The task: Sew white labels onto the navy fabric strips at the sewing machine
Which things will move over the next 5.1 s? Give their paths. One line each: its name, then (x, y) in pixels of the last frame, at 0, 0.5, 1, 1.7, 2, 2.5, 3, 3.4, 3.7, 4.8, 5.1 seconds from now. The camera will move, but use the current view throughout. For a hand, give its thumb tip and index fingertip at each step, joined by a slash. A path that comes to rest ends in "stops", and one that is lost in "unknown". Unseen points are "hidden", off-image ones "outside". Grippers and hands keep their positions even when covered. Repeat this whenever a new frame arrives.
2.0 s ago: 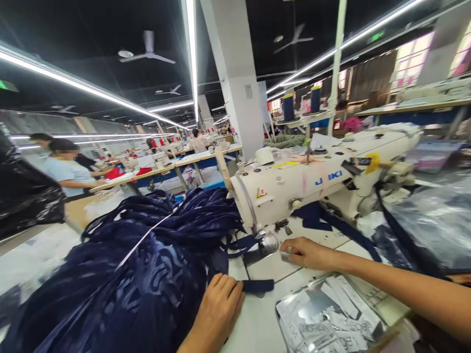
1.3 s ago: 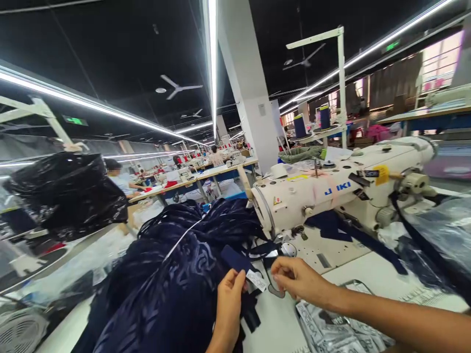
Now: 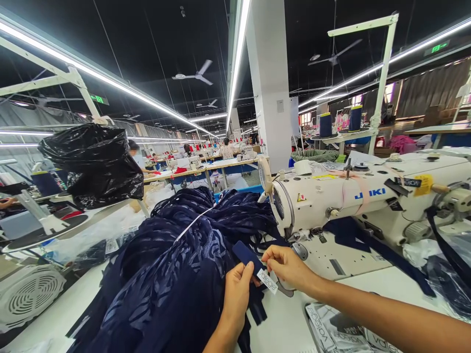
navy fabric strip: (249, 258) (250, 258) (250, 257) (254, 255) (252, 252) (297, 257) (282, 250) (289, 268) (272, 276) (270, 271) (264, 269)
white printed label: (267, 281) (268, 282) (258, 290) (262, 289) (259, 282) hidden hidden hidden hidden hidden hidden
small metal thread snips: hidden hidden hidden hidden hidden (336, 255) (327, 257) (311, 260) (290, 282) (276, 275) (272, 274)
left hand: (256, 260)/(261, 277) (260, 264)/(261, 282) (256, 262)/(248, 281) (261, 264)/(254, 285) (257, 259)/(252, 273) (292, 254)/(294, 257) (276, 253)/(279, 257) (272, 270)/(278, 274) (259, 282)/(266, 287) (251, 277)/(261, 275) (252, 284)/(262, 287)
right hand: (268, 264)/(263, 264) (266, 264)/(265, 269) (277, 303)/(275, 311) (275, 281)/(281, 287) unknown

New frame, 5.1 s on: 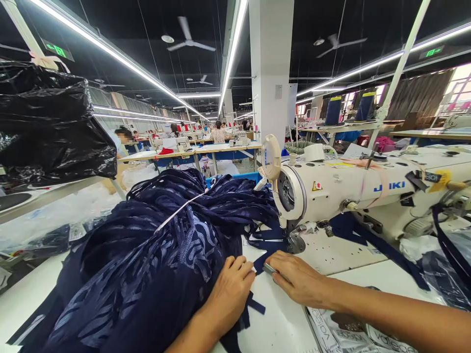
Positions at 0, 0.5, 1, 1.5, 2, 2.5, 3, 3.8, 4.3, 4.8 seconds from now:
navy fabric strip: (261, 263) (255, 269) (254, 268) (255, 269) (254, 268) (255, 269) (255, 267) (258, 266) (264, 264) (271, 263)
small metal thread snips: (269, 269) (256, 263) (255, 263) (256, 267) (255, 264) (256, 267) hidden hidden (348, 263) (333, 262)
left hand: (246, 280)/(257, 283) (243, 293)/(259, 285) (245, 295)/(258, 286) (248, 295)/(257, 284) stops
right hand: (276, 275)/(271, 278) (262, 265)/(267, 272) (260, 266)/(264, 274) (262, 269)/(267, 277) (261, 265)/(263, 275) (262, 268)/(265, 277) (271, 278)/(271, 285) (274, 278)/(276, 286) (337, 266)/(339, 263) (342, 294)/(344, 301)

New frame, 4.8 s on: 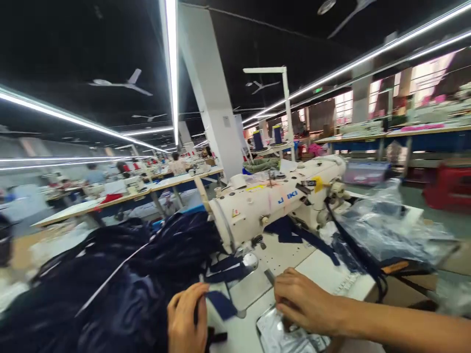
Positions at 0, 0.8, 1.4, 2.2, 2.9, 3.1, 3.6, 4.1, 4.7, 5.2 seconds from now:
navy fabric strip: (219, 304) (188, 283) (190, 283) (188, 285) (198, 284) (201, 288) (194, 285) (191, 292) (201, 302) (204, 309)
left hand: (198, 301)/(205, 295) (194, 303)/(202, 299) (194, 308)/(202, 301) (197, 307)/(202, 301) (197, 309)/(204, 299) (198, 308)/(205, 307) (195, 304)/(202, 309) (196, 309)/(203, 322) (200, 307)/(207, 317) (203, 312)/(206, 323)
right hand: (280, 307)/(282, 313) (199, 299)/(200, 301) (203, 299)/(200, 296) (202, 297)/(199, 304) (204, 301)/(203, 307) (204, 314)/(205, 323) (204, 292)/(202, 304) (203, 294)/(205, 307) (201, 293)/(203, 300) (209, 301)/(214, 305)

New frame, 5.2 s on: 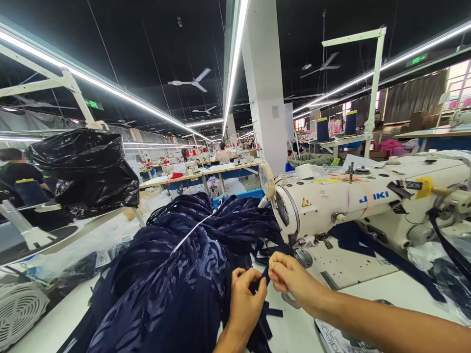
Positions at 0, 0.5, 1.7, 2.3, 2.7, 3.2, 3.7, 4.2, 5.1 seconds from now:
navy fabric strip: (263, 276) (261, 259) (262, 270) (256, 282) (265, 265) (264, 275) (266, 278) (266, 274) (271, 271)
left hand: (261, 278)/(264, 288) (258, 268)/(259, 277) (261, 275)/(264, 279) (260, 280)/(266, 291) (256, 275)/(262, 285) (258, 276)/(264, 285) (263, 281)/(268, 292) (261, 278)/(266, 290) (261, 279)/(266, 288)
right hand: (271, 271)/(275, 275) outside (264, 272)/(263, 276) (263, 273)/(262, 280) (271, 318)/(276, 333) (264, 270)/(263, 276) (272, 278)/(271, 289) (272, 275)/(274, 285) (275, 292)/(279, 302)

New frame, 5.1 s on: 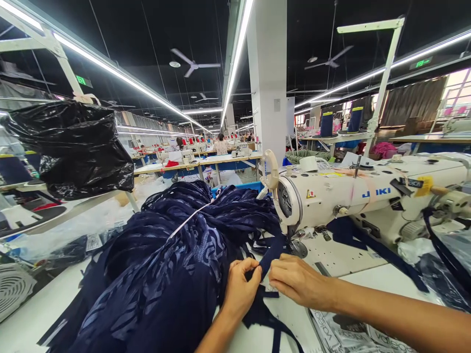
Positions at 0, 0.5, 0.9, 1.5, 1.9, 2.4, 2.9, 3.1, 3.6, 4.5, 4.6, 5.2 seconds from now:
navy fabric strip: (268, 259) (278, 264) (278, 266) (271, 275) (272, 283) (274, 285) (273, 286) (273, 286) (273, 286) (274, 287) stops
small metal thread snips: hidden hidden (316, 269) (280, 272) (274, 270) (272, 272) (271, 273) (271, 273) (270, 273) (270, 273) stops
left hand: (257, 267)/(262, 275) (267, 271)/(269, 277) (267, 270)/(267, 275) (266, 275)/(267, 276) (268, 283)/(269, 281) (267, 288)/(269, 286) stops
right hand: (272, 278)/(275, 288) (319, 260)/(321, 260) (328, 271)/(324, 270) (281, 270)/(292, 276) (279, 273)/(281, 278) (277, 276)/(283, 280) (279, 276)/(284, 282) stops

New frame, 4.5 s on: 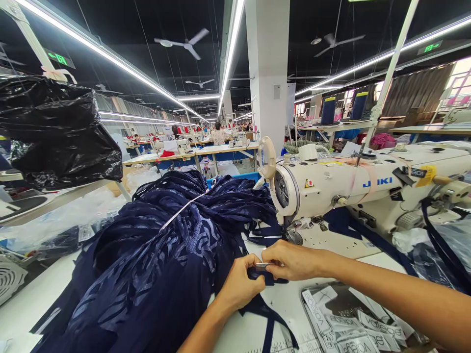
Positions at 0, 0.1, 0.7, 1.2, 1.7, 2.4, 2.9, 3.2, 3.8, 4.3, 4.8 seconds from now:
navy fabric strip: (268, 277) (269, 279) (271, 278) (273, 264) (256, 255) (253, 252) (268, 263) (267, 263) (256, 238) (246, 232) (289, 253)
small metal thread snips: (264, 265) (264, 266) (264, 268) (311, 253) (329, 240) stops
left hand: (259, 281)/(266, 276) (260, 281)/(265, 277) (260, 280)/(263, 277) (262, 269)/(262, 271) (255, 260)/(257, 265) (251, 257)/(253, 260) (257, 264)/(261, 266) (261, 270)/(264, 268) (250, 246)/(249, 249) (242, 245)/(241, 246) (275, 258)/(281, 264)
right hand: (273, 268)/(279, 274) (273, 269)/(279, 275) (272, 269)/(280, 275) (310, 253)/(311, 253) (262, 256)/(262, 263) (260, 254)/(260, 259) (272, 262)/(268, 265) (271, 264)/(265, 266) (312, 257)/(300, 244) (245, 238)/(245, 234) (303, 257)/(298, 265)

